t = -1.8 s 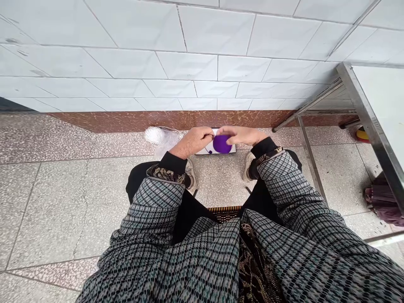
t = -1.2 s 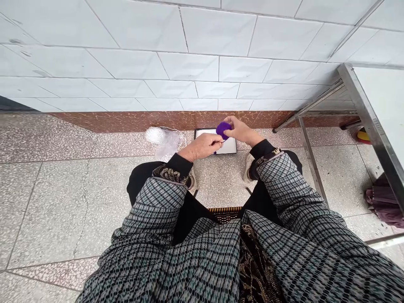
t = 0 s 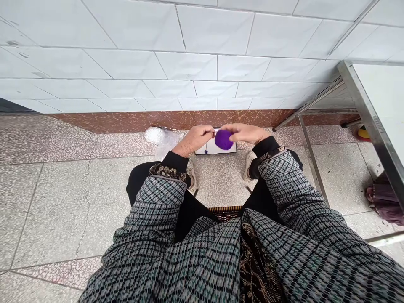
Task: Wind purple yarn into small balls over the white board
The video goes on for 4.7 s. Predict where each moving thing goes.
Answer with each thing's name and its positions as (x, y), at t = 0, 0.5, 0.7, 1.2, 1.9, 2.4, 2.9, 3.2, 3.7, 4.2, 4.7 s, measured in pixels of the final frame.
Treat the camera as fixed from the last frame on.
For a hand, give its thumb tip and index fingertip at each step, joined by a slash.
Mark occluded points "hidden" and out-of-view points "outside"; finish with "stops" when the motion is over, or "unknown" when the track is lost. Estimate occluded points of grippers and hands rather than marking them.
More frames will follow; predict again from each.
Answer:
purple yarn ball: (223, 139) (224, 120) (224, 147) (227, 116) (220, 135) (223, 129) (227, 111) (224, 142) (223, 116) (225, 112) (221, 132)
left hand: (212, 134)/(212, 138) (220, 145)/(220, 150) (214, 139)/(214, 143) (219, 144)/(219, 148) (208, 128)/(210, 132) (215, 136)/(217, 140) (218, 138)/(220, 143) (215, 136)/(216, 140) (220, 142)/(221, 147) (217, 139)/(216, 143) (211, 132)/(211, 137)
right hand: (225, 142)/(218, 136) (223, 123)/(224, 116) (227, 151)/(221, 146) (224, 114)/(227, 111) (220, 133)/(215, 127) (219, 131)/(221, 124) (225, 110)/(224, 107) (222, 143)/(221, 136) (220, 118)/(225, 112) (223, 113)/(225, 108) (223, 135)/(218, 126)

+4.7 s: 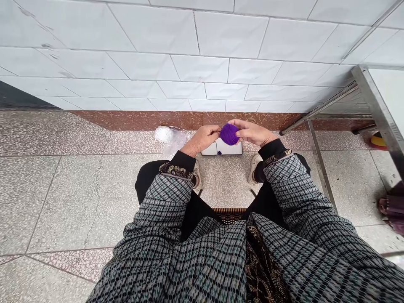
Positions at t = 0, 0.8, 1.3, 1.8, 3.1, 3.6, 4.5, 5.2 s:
purple yarn ball: (230, 134) (229, 144) (232, 123) (229, 134) (233, 122) (235, 124) (239, 112) (234, 136)
left hand: (219, 134)/(219, 138) (218, 134)/(219, 138) (226, 145)/(226, 150) (217, 132)/(217, 137) (228, 146)/(229, 150) (223, 138)/(224, 142) (225, 142)/(226, 145) (219, 137)/(221, 141)
right hand: (232, 137)/(226, 128) (232, 147)/(225, 137) (229, 127)/(233, 118) (232, 138)/(225, 127) (228, 123)/(234, 116) (237, 125)/(231, 118) (235, 113)/(234, 107) (236, 138)/(229, 129)

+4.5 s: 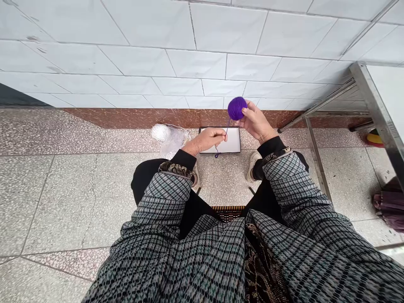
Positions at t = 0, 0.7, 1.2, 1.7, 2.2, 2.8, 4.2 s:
purple yarn ball: (237, 109) (232, 134) (229, 130) (232, 122) (231, 127) (237, 107) (235, 144)
left hand: (223, 139)/(224, 143) (217, 134)/(219, 138) (224, 141)/(225, 146) (218, 132)/(220, 136) (220, 134)/(222, 139) (224, 135)/(225, 139) (221, 138)/(223, 142)
right hand: (233, 110)/(232, 104) (235, 135)/(228, 127) (228, 135)/(229, 126) (233, 123)/(227, 114) (227, 131)/(229, 123) (233, 110)/(229, 106) (236, 149)/(231, 142)

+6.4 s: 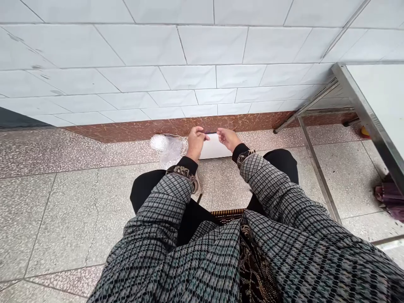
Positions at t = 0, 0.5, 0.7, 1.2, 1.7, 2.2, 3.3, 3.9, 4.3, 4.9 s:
small coil of purple yarn: (210, 133) (211, 129) (212, 130) (214, 129) (213, 130) (213, 131) (219, 120) (218, 132) (222, 118) (220, 129)
left hand: (204, 135)/(202, 129) (209, 132)/(214, 123) (210, 131)/(215, 124) (208, 133)/(213, 131) (211, 131)/(213, 133) (210, 130)/(213, 134) (216, 130)/(218, 133) (210, 125)/(211, 128) (218, 133)/(219, 137) (210, 124)/(211, 127)
right hand: (220, 130)/(219, 129) (211, 125)/(211, 130) (212, 130)/(214, 133) (216, 130)/(217, 131) (214, 132)/(217, 134) (213, 134)/(217, 136) (220, 105)/(223, 110) (212, 130)/(217, 131) (217, 107)/(223, 115) (213, 121)/(219, 125)

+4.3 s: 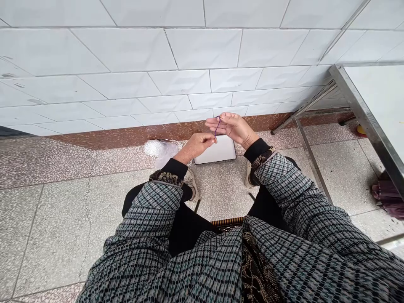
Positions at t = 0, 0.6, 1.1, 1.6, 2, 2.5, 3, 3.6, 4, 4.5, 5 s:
small coil of purple yarn: (218, 125) (216, 136) (212, 138) (217, 128) (216, 145) (223, 122) (234, 131) (222, 148) (230, 125) (231, 135) (221, 140)
left hand: (214, 140)/(215, 143) (206, 131)/(206, 134) (210, 138)/(210, 141) (219, 150)/(220, 155) (204, 134)/(206, 137) (222, 146)/(223, 150) (213, 135)/(216, 138) (209, 138)/(212, 142) (223, 153)/(226, 158) (212, 140)/(215, 143) (220, 151)/(223, 155)
right hand: (212, 115)/(219, 122) (208, 129)/(215, 133) (212, 139)/(217, 139) (210, 120)/(218, 126) (208, 140)/(214, 141) (214, 111)/(224, 119) (234, 118)/(235, 124) (217, 142)/(223, 142) (225, 116)/(232, 123) (226, 125)/(231, 131) (219, 137)/(223, 140)

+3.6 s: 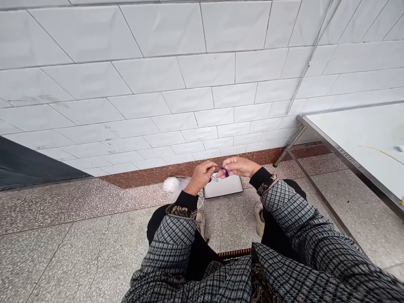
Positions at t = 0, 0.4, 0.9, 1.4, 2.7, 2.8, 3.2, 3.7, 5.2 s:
small coil of purple yarn: (225, 172) (230, 156) (230, 162) (225, 168) (227, 160) (226, 161) (226, 174) (225, 167) (221, 159)
left hand: (216, 167)/(219, 170) (228, 179)/(230, 183) (219, 169)/(221, 171) (225, 177)/(228, 181) (228, 179)/(230, 183) (231, 182)/(233, 186) (217, 168)/(220, 170) (225, 175)/(227, 178) (222, 160)/(220, 167)
right hand: (221, 167)/(226, 168) (226, 151)/(232, 155) (226, 155)/(231, 159) (224, 167)/(227, 168) (224, 153)/(229, 157) (221, 159)/(227, 161) (222, 174)/(226, 174) (224, 165)/(227, 167) (218, 152)/(220, 156)

